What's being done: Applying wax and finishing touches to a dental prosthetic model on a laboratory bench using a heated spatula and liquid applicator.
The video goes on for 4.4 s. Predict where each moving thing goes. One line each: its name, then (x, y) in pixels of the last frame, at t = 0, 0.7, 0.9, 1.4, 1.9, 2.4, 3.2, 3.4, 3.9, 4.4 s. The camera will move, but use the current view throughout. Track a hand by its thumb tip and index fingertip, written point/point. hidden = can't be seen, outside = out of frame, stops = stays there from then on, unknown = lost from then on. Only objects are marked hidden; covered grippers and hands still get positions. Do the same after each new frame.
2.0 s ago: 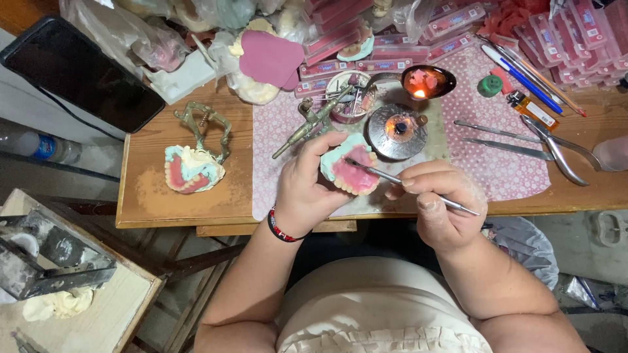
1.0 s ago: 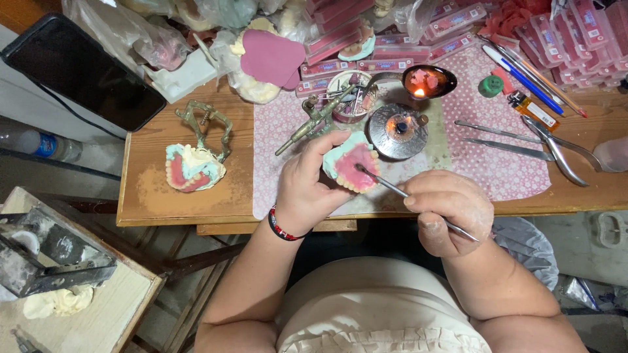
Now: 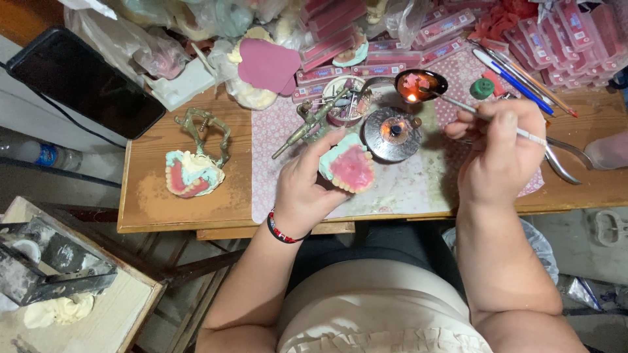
metal wax spatula: (489, 120) (434, 160) (404, 177) (403, 178) (407, 186) (412, 191) (476, 130) (438, 159) (419, 162) (423, 180)
left hand: (351, 186)/(339, 133) (345, 178)/(322, 129) (342, 175)/(322, 128) (345, 173)/(324, 127) (341, 174)/(324, 129) (340, 176)/(323, 129) (344, 179)/(337, 133) (348, 180)/(343, 134) stops
right hand: (506, 111)/(489, 115) (458, 161)/(436, 160) (426, 182)/(404, 180) (420, 184)/(400, 182) (423, 193)/(403, 188) (426, 198)/(410, 191) (503, 127)/(486, 129) (460, 158)/(443, 157) (440, 160)/(423, 164) (445, 182)/(421, 182)

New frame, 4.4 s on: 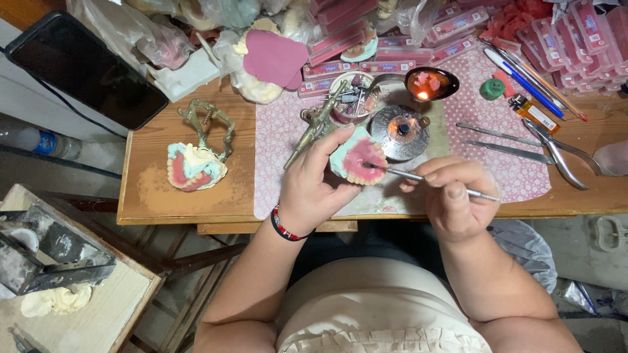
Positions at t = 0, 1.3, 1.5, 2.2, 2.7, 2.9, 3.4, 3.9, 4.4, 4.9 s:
metal wax spatula: (431, 181) (396, 202) (391, 204) (409, 203) (403, 205) (421, 199) (493, 122) (442, 169) (431, 178) (421, 201)
left hand: (356, 179)/(349, 129) (354, 179)/(335, 134) (357, 178)/(337, 134) (356, 177)/(337, 133) (357, 176)/(337, 132) (354, 177)/(336, 132) (354, 177)/(340, 131) (352, 174)/(347, 127) stops
right hand: (454, 185)/(429, 183) (400, 237)/(389, 210) (394, 234)/(383, 210) (422, 234)/(401, 209) (415, 234)/(396, 211) (439, 228)/(416, 208) (509, 114)/(489, 115) (472, 168)/(446, 170) (456, 184)/(431, 183) (441, 217)/(418, 203)

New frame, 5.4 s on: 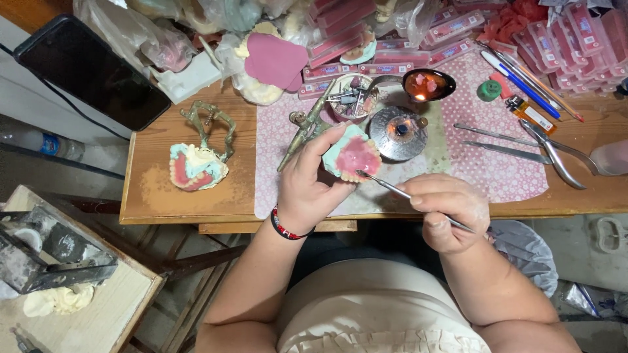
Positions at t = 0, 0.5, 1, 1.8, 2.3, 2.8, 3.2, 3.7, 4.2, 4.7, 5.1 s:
upper denture model on brass articulator: (352, 155) (350, 155) (347, 154) (323, 187) (317, 253) (215, 240) (202, 259) (284, 196) (346, 158) (360, 141) (360, 147)
metal wax spatula: (416, 201) (501, 127) (510, 134) (465, 149) (464, 150) (464, 150) (464, 150) (464, 150) (486, 136) (495, 94) (494, 96)
left hand: (352, 176)/(342, 127) (346, 180)/(336, 129) (352, 179)/(335, 127) (338, 207)/(311, 165) (315, 281)/(326, 217) (255, 259)/(215, 206) (232, 264)/(204, 226) (299, 221)/(302, 189) (355, 191)/(345, 134) (359, 168)/(367, 122) (357, 173)/(367, 131)
right hand: (432, 219)/(413, 203) (514, 126)/(501, 123) (523, 135)/(508, 130) (475, 148)/(472, 145) (361, 193)/(343, 175) (287, 262)/(288, 243) (272, 295)/(268, 282) (484, 152)/(489, 148) (478, 158)/(491, 126) (516, 89)/(497, 91) (512, 89)/(497, 92)

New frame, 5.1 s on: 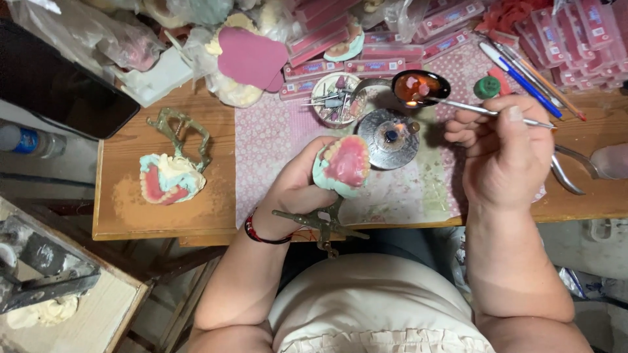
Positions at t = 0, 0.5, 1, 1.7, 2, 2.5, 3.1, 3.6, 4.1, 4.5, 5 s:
metal wax spatula: (488, 112) (435, 177) (436, 176) (487, 115) (451, 163) (437, 176) (441, 178) (428, 183) (432, 193) (434, 187) (439, 190)
right hand: (508, 108)/(491, 108) (461, 176)/(441, 172) (461, 180)/(445, 172) (509, 113)/(489, 110) (478, 159)/(458, 159) (458, 180)/(442, 171) (460, 187)/(447, 176) (449, 188)/(429, 179) (456, 198)/(435, 192) (456, 195)/(438, 187) (459, 197)/(444, 191)

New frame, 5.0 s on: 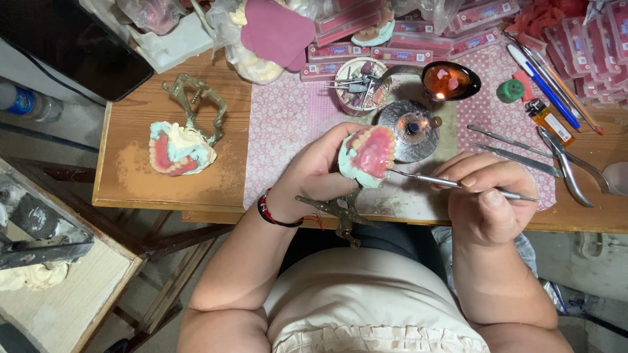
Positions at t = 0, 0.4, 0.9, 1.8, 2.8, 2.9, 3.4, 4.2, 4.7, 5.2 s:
metal wax spatula: (463, 185) (451, 186) (460, 171) (489, 141) (490, 142) (491, 142) (491, 141) (462, 162) (467, 165) (470, 169)
right hand: (485, 194)/(467, 187) (474, 194)/(456, 183) (485, 177)/(465, 169) (503, 133)/(490, 136) (508, 135)/(490, 136) (507, 135)/(490, 136) (507, 133)/(489, 135) (481, 164)/(465, 159) (482, 165)/(468, 161) (487, 168)/(470, 163)

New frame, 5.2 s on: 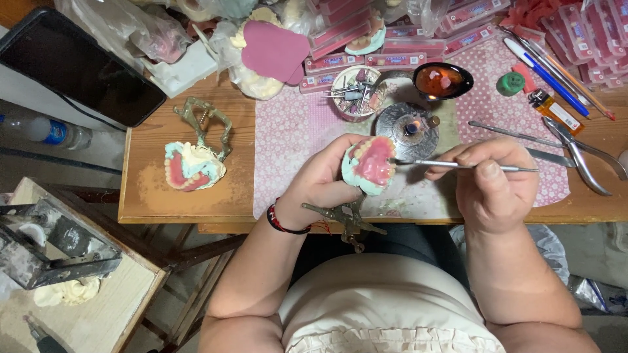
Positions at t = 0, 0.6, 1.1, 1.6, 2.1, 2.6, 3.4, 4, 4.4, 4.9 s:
metal wax spatula: (465, 166) (447, 176) (451, 186) (440, 188) (454, 194) (434, 198) (459, 202) (457, 200) (460, 199) (515, 132)
right hand: (481, 164)/(465, 160) (464, 183)/(447, 175) (470, 190)/(451, 185) (455, 195)/(438, 188) (474, 199)/(454, 193) (448, 206)/(428, 199) (479, 211)/(459, 204) (478, 210)/(457, 202) (480, 210)/(459, 201) (529, 136)/(515, 130)

